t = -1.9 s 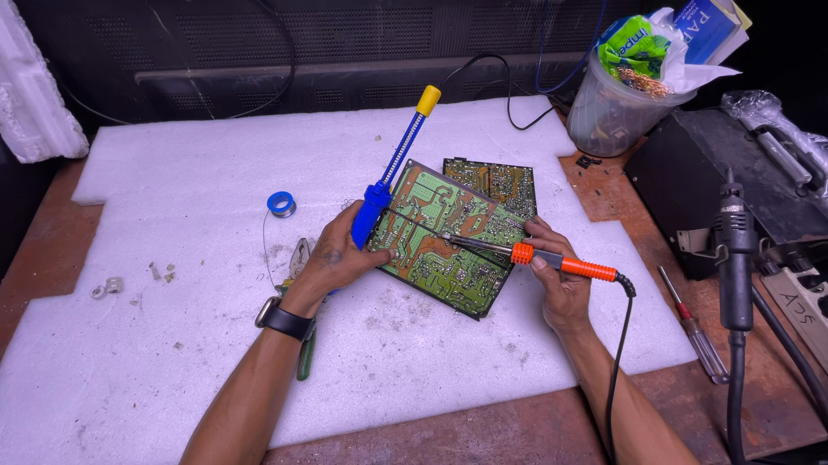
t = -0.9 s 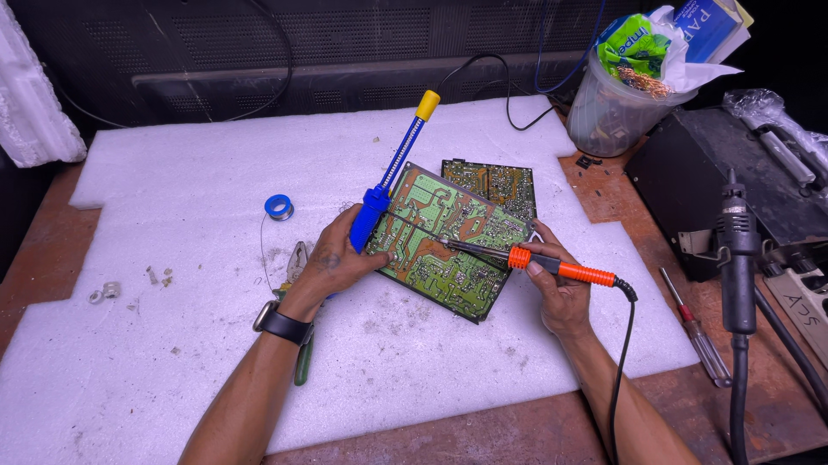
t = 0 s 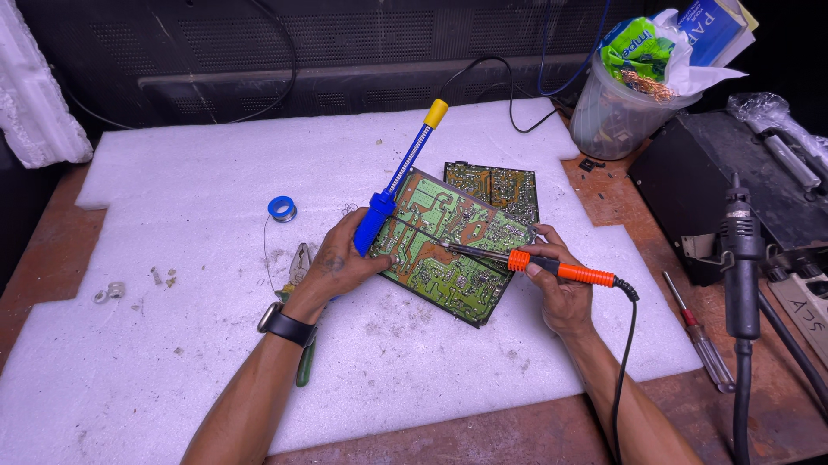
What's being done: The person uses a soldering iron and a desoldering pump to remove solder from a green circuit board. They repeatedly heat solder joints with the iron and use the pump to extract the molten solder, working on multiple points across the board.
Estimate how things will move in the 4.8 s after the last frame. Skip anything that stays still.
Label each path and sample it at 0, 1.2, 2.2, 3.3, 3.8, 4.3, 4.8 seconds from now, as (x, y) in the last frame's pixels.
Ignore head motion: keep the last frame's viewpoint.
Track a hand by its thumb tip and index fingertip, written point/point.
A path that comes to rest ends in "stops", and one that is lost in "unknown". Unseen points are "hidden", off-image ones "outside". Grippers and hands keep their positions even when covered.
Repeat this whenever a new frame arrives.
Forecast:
blue and yellow desoldering pump: (384, 203) (359, 247) (365, 245) (396, 258) (431, 363) (487, 390) (422, 321)
orange soldering iron: (529, 262) (558, 233) (540, 230) (583, 234) (580, 282) (554, 316) (603, 297)
large green circuit board: (448, 248) (423, 269) (429, 269) (462, 282) stops
small dark circuit board: (492, 192) (492, 192) (471, 213) stops
left hand: (392, 260)/(384, 220) (364, 290)/(348, 278) (364, 282)/(353, 270) (398, 290)/(377, 278) (421, 379)/(416, 345) (497, 434)/(484, 357) (437, 350)/(421, 292)
right hand: (530, 264)/(524, 251) (526, 253)/(541, 228) (509, 248)/(527, 209) (577, 247)/(572, 229) (597, 305)/(577, 293) (569, 356)/(548, 327) (617, 322)/(608, 268)

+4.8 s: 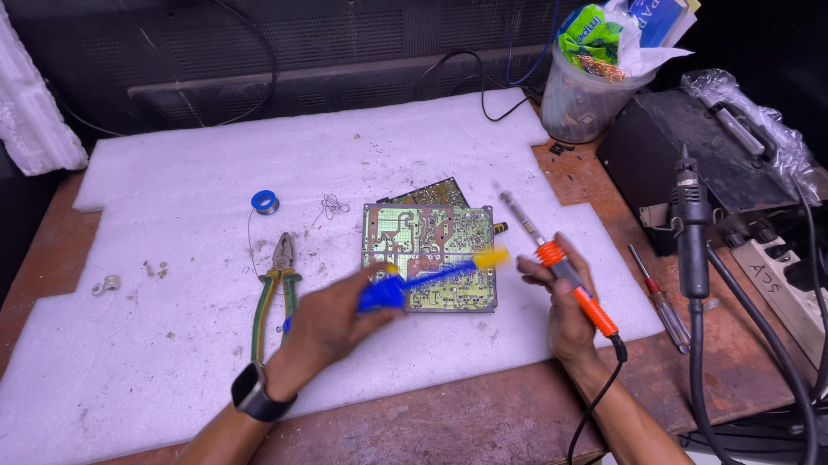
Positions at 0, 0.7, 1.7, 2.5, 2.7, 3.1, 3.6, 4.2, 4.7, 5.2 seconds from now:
blue and yellow desoldering pump: (388, 292) (334, 185) (359, 184) (360, 186) (360, 186) (351, 179) (328, 183) (327, 181) (328, 180) (334, 182)
orange soldering iron: (556, 262) (503, 339) (494, 340) (499, 329) (498, 332) (499, 331) (493, 340) (490, 345) (487, 345) (480, 352)
left hand: (401, 317)/(387, 266) (291, 188)/(338, 160) (320, 193)/(375, 159) (325, 193)/(379, 165) (324, 191)/(378, 164) (318, 185)/(368, 158) (294, 192)/(338, 159) (297, 187)/(337, 160) (298, 187)/(339, 160) (305, 189)/(345, 159)
right hand: (566, 283)/(563, 237) (497, 344)/(493, 319) (489, 345)/(484, 324) (496, 335)/(490, 317) (493, 337)/(485, 319) (493, 338)/(483, 320) (479, 341)/(479, 324) (477, 346)/(478, 332) (474, 346)/(475, 332) (467, 354)/(464, 341)

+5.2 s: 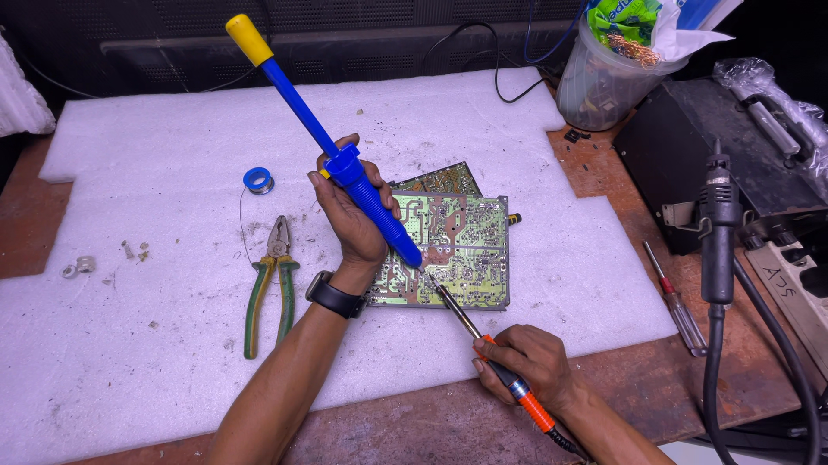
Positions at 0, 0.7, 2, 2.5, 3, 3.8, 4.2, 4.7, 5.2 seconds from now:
blue and yellow desoldering pump: (343, 167) (362, 174) (371, 176) (371, 176) (372, 176) (376, 178) (377, 178) (385, 183) (418, 218)
left hand: (311, 173)/(355, 140) (336, 184)/(371, 145) (349, 188)/(390, 149) (350, 187)/(389, 148) (350, 187)/(389, 148) (354, 190)/(394, 148) (354, 192)/(395, 150) (363, 197)/(402, 152) (406, 239)/(439, 199)
right hand: (480, 358)/(478, 345) (481, 359)/(480, 343) (485, 356)/(489, 341) (484, 356)/(492, 343) (484, 355)/(491, 344) (478, 356)/(479, 346) (478, 359)/(480, 348) (479, 357)/(481, 345) (488, 358)/(495, 349)

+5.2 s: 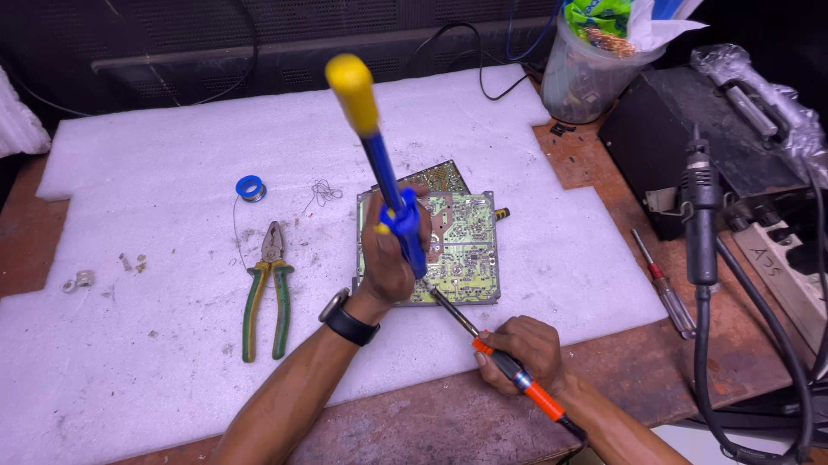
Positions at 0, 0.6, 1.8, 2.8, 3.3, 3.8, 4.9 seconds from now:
blue and yellow desoldering pump: (400, 216) (387, 255) (492, 381) (475, 361) (477, 390) (459, 404) (471, 409)
orange soldering iron: (494, 354) (539, 306) (542, 329) (614, 358) (586, 389) (696, 406) (590, 371)
left hand: (388, 236)/(420, 196) (413, 271)/(402, 238) (509, 367)/(506, 370) (500, 404)/(470, 351) (473, 368)/(478, 373) (451, 394)/(452, 394) (463, 406)/(472, 390)
right hand: (479, 350)/(485, 341) (526, 303)/(541, 288) (543, 323)/(535, 310) (617, 355)/(605, 335) (592, 392)/(580, 368) (714, 420)/(719, 385) (608, 428)/(584, 356)

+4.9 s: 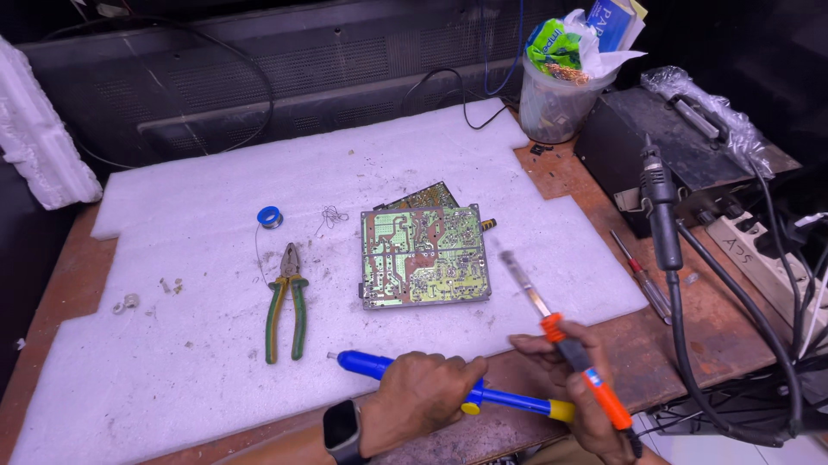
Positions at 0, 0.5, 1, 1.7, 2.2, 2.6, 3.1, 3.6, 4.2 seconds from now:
blue and yellow desoldering pump: (468, 391) (504, 391) (483, 336) (354, 205) (349, 189) (348, 187) (353, 189) stops
orange soldering iron: (561, 338) (536, 347) (553, 302) (482, 345) (475, 344) (476, 343) (477, 341) (489, 327) (490, 331)
left hand: (461, 389)/(468, 374) (513, 375)/(509, 371) (491, 334)/(486, 327) (353, 211)/(363, 184) (340, 194)/(359, 171) (341, 192)/(360, 170) (346, 197)/(364, 172) (354, 200)/(371, 174) (356, 200)/(373, 174)
right hand: (576, 381)/(559, 329) (543, 384)/(527, 335) (580, 325)/(543, 287) (475, 349)/(469, 328) (470, 348)/(464, 330) (471, 348)/(466, 329) (469, 353)/(464, 330) (486, 333)/(473, 319) (486, 337)/(482, 318)

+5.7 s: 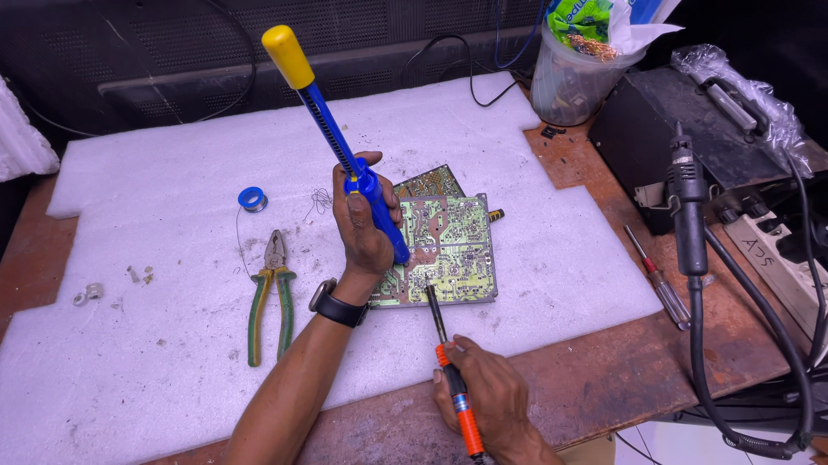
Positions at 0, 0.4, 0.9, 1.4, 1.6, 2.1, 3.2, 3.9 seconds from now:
left hand: (356, 195)/(377, 162) (358, 198)/(378, 162) (358, 197)/(378, 162) (360, 200)/(382, 164) (361, 201)/(381, 165) (360, 202)/(380, 165) (362, 205)/(381, 167) (368, 210)/(387, 168)
right hand: (439, 372)/(448, 351) (421, 376)/(430, 352) (419, 376)/(429, 354) (422, 377)/(429, 354) (423, 376)/(429, 355) (429, 373)/(439, 354) (441, 376)/(441, 355) (445, 372)/(446, 352)

